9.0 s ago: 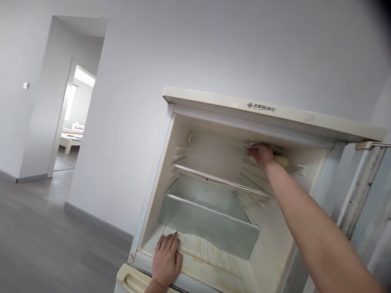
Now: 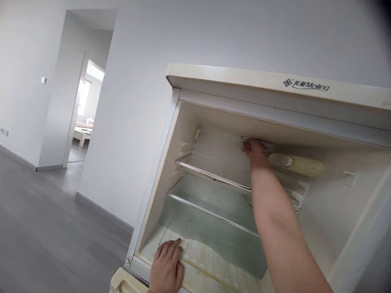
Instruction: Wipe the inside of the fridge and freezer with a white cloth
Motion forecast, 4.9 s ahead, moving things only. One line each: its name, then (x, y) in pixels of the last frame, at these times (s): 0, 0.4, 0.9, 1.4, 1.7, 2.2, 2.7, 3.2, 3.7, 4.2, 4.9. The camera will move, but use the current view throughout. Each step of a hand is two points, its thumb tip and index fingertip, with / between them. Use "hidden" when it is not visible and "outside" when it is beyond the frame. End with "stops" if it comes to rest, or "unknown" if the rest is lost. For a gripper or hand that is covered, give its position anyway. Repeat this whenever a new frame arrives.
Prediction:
white cloth: (253, 145) (206, 131) (240, 139) (248, 141) (208, 129) (243, 138) (262, 143) (202, 125) (266, 144) (238, 136) (241, 136)
right hand: (248, 138)/(253, 139) (206, 127)/(209, 126) (238, 136)/(242, 135) (245, 138)/(249, 135) (207, 124)/(209, 122) (240, 134)/(245, 132) (256, 137)/(264, 135) (204, 119)/(207, 117) (263, 140)/(268, 138) (238, 131)/(241, 130) (243, 132)/(246, 130)

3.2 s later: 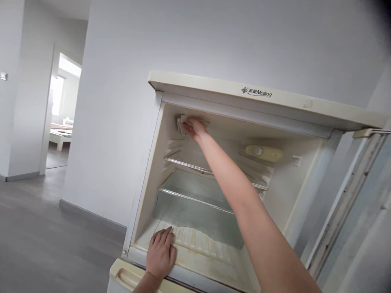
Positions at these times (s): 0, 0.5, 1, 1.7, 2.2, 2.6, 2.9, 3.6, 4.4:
white cloth: (186, 124) (241, 139) (218, 132) (220, 133) (240, 138) (191, 122) (199, 124) (232, 132) (236, 132)
right hand: (187, 118)/(190, 117) (239, 135)/(242, 133) (218, 128)/(220, 127) (221, 129)/(224, 127) (243, 135)/(247, 130) (195, 119)/(197, 115) (205, 122)/(207, 119) (237, 129)/(242, 122) (239, 129)/(243, 124)

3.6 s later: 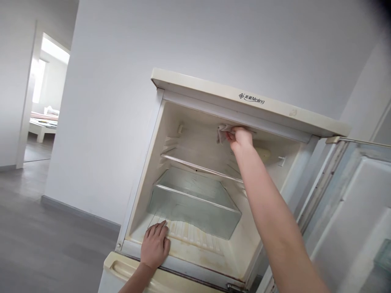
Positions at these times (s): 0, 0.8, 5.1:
white cloth: (227, 132) (230, 132) (208, 139)
right hand: (231, 130)/(236, 124) (233, 130)/(237, 125) (197, 149)/(199, 140)

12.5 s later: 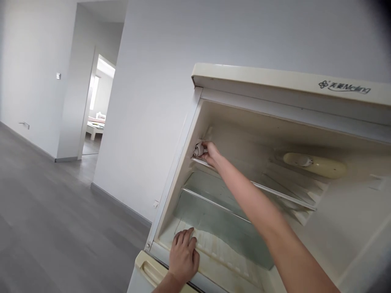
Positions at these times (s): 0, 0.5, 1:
white cloth: (199, 149) (218, 156) (233, 228)
left hand: (194, 249)/(198, 244) (192, 254)/(198, 242) (212, 220)/(223, 213)
right hand: (202, 145)/(202, 142) (228, 158)/(227, 154) (256, 220)/(242, 212)

